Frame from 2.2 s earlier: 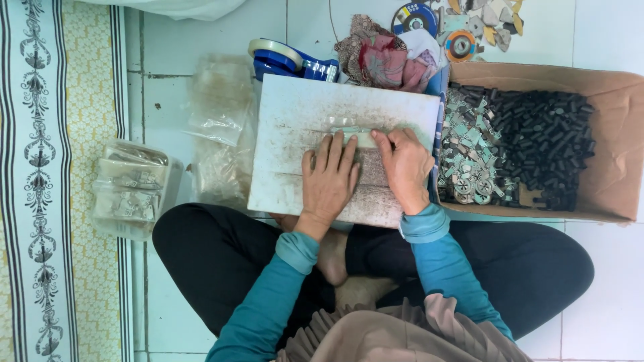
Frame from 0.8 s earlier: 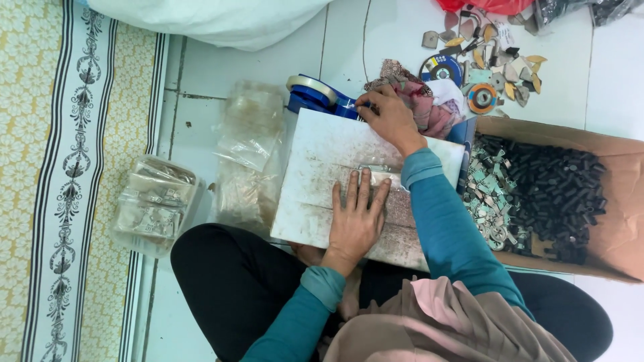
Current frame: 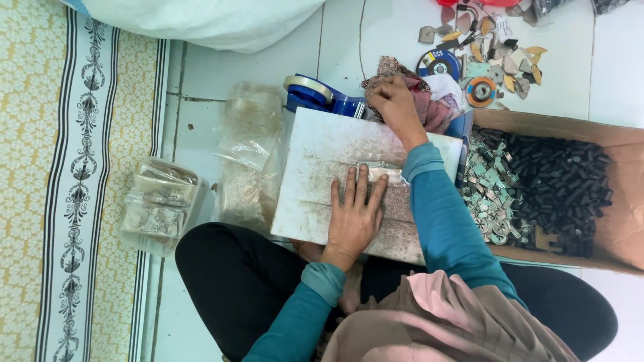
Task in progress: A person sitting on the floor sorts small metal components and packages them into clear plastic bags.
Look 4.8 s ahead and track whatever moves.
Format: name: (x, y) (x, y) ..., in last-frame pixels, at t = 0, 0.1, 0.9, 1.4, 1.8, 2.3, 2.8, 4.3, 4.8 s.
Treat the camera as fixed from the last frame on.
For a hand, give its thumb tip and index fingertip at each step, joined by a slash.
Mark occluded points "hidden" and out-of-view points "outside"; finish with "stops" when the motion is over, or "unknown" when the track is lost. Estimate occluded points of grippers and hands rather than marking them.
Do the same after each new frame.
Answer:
strip of clear tape: hidden hidden (365, 106) (368, 101) (386, 95) (384, 171) (380, 164) hidden hidden
left hand: (379, 200)/(388, 174) (380, 200)/(388, 174) (379, 199)/(388, 173) (380, 199)/(388, 173) (379, 199)/(388, 174) (378, 198)/(384, 174) (378, 198)/(376, 181) (371, 193)/(373, 176) (368, 179)/(369, 172)
right hand: (372, 94)/(371, 98) (370, 96)/(373, 102) (371, 107)/(373, 111) (375, 99)/(375, 100) (391, 92)/(390, 89) (391, 176)/(392, 168) (386, 168)/(387, 162) (389, 184)/(389, 164) (380, 184)/(381, 167)

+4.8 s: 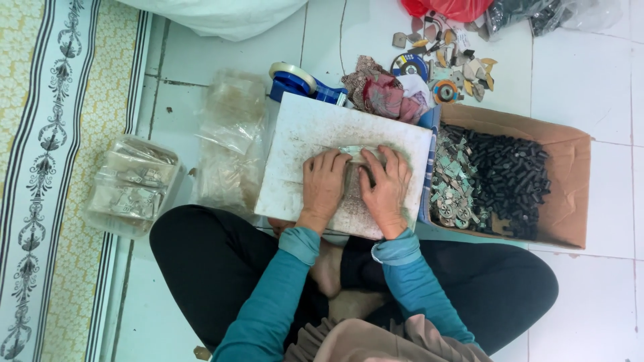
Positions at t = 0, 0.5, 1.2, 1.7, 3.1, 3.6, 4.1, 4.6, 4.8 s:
small clear plastic packet of metal parts: (353, 155) (341, 187) (200, 206) (149, 197) (126, 186) stops
pink and red cloth rag: (389, 99) (389, 99) (389, 99) (389, 99) (386, 107) (404, 119) (383, 162) (376, 170) (375, 164)
left hand: (348, 162)/(349, 156) (331, 191)/(331, 184) (171, 201)/(169, 192) (143, 198)/(121, 185) (346, 160)/(351, 145) (343, 157)/(347, 145) (348, 170)/(368, 168) (324, 171)/(351, 157) (314, 168)/(342, 150)
right hand: (359, 168)/(361, 151) (352, 189)/(350, 177) (221, 211)/(216, 206) (186, 204)/(163, 192) (374, 113)/(380, 124) (419, 120)/(421, 101) (356, 230)/(360, 198) (350, 231)/(348, 203) (327, 249)/(323, 221)

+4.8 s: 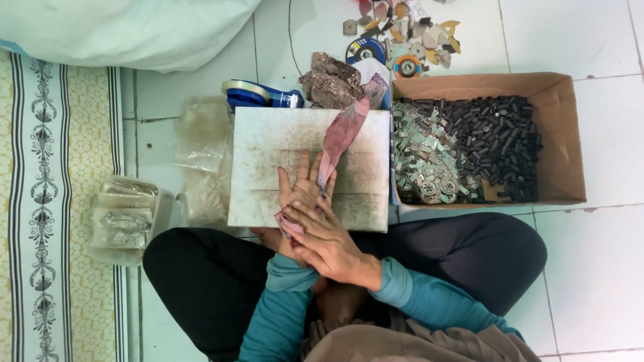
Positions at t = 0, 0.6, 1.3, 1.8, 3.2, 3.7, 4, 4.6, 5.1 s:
pink and red cloth rag: (332, 156) (331, 159) (331, 182) (326, 211) (325, 208) (317, 190) (317, 193) (308, 201) (323, 204)
left hand: (279, 172)/(306, 148) (294, 180)/(307, 175) (298, 183)/(318, 179) (285, 179)/(314, 166) (277, 189)/(310, 156) (311, 194)/(308, 174) (317, 198)/(317, 185) (305, 194)/(310, 193) (318, 195)/(329, 195)
right hand: (291, 249)/(280, 223) (308, 209)/(304, 194) (329, 189)/(323, 171) (319, 226)/(303, 204) (332, 210)/(330, 176) (324, 203)/(324, 171) (324, 207)/(313, 182) (318, 204)/(316, 210) (324, 205)/(319, 185)

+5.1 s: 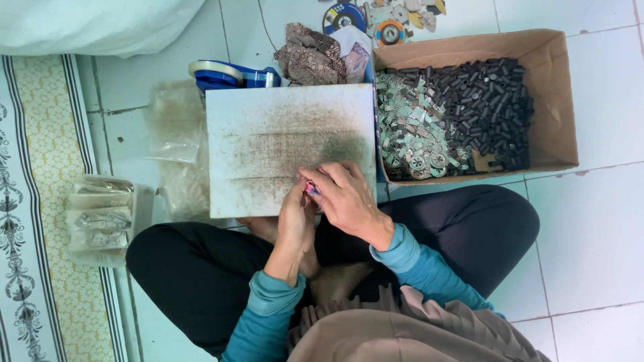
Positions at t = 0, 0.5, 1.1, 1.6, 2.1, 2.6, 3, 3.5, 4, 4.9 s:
pink and red cloth rag: (311, 188) (335, 165) (361, 116) (336, 69) stops
left hand: (303, 180)/(315, 179) (333, 189)/(338, 181) (322, 176)/(332, 167) (314, 182)/(322, 172) (389, 151)/(400, 141) (379, 161)/(376, 160) (380, 153)/(382, 153) (382, 153)/(386, 152) (383, 154)/(386, 152) (384, 148)/(386, 145)
right hand: (309, 191)/(302, 170) (338, 155)/(330, 156) (350, 112)/(354, 94) (391, 69)/(395, 39) (424, 124)/(423, 114) (392, 104)/(385, 93) (370, 100)/(362, 90) (373, 102)/(371, 92) (402, 108)/(398, 107) (415, 114)/(415, 113)

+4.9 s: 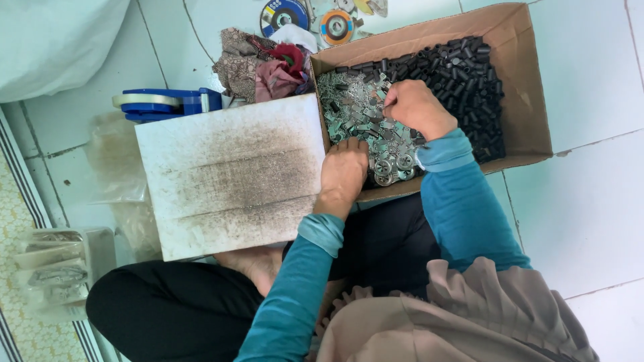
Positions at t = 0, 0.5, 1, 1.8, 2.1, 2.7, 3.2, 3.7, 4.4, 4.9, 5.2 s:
bunch of small flat metal plates: hidden (368, 131) (358, 135) (363, 139) (372, 138) (372, 140) (372, 143) (374, 146) (262, 175) (234, 162) (233, 162)
left hand: (358, 154)/(360, 150) (345, 115)/(370, 109) (325, 119)/(359, 108) (349, 126)/(363, 114) (354, 125)/(372, 116) (355, 125)/(376, 120) (356, 129)/(375, 118) (356, 132)/(373, 122) (255, 173)/(252, 153) (207, 162)/(210, 136) (193, 172)/(191, 144)
right hand: (388, 110)/(388, 107) (379, 136)/(376, 130) (367, 135)/(361, 117) (395, 124)/(396, 122) (382, 133)/(375, 129) (373, 120)/(373, 135) (379, 107)/(367, 114) (372, 115)/(363, 112) (272, 185)/(261, 174) (242, 164)/(232, 151) (253, 155)/(235, 143)

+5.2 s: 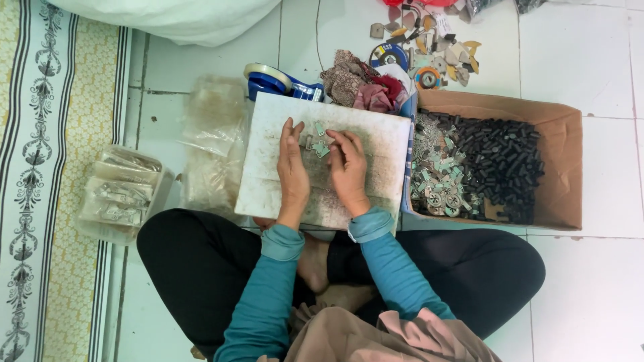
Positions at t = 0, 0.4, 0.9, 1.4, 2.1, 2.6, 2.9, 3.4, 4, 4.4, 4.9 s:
left hand: (291, 137)/(290, 117) (294, 136)/(293, 118) (297, 133)/(297, 116) (443, 149)/(447, 159) (431, 141)/(425, 147) (428, 141)/(421, 145) (427, 142)/(421, 145) (430, 146)/(433, 158) (426, 147)/(438, 152) (418, 142)/(432, 141) (421, 145)/(433, 146)
right hand: (335, 145)/(328, 129) (338, 143)/(325, 127) (341, 140)/(332, 120) (457, 166)/(448, 159) (413, 180)/(415, 178) (412, 179)/(412, 176) (429, 176)/(427, 173) (437, 169)/(430, 166) (428, 166)/(425, 162) (414, 182)/(416, 176) (432, 177)/(431, 174)

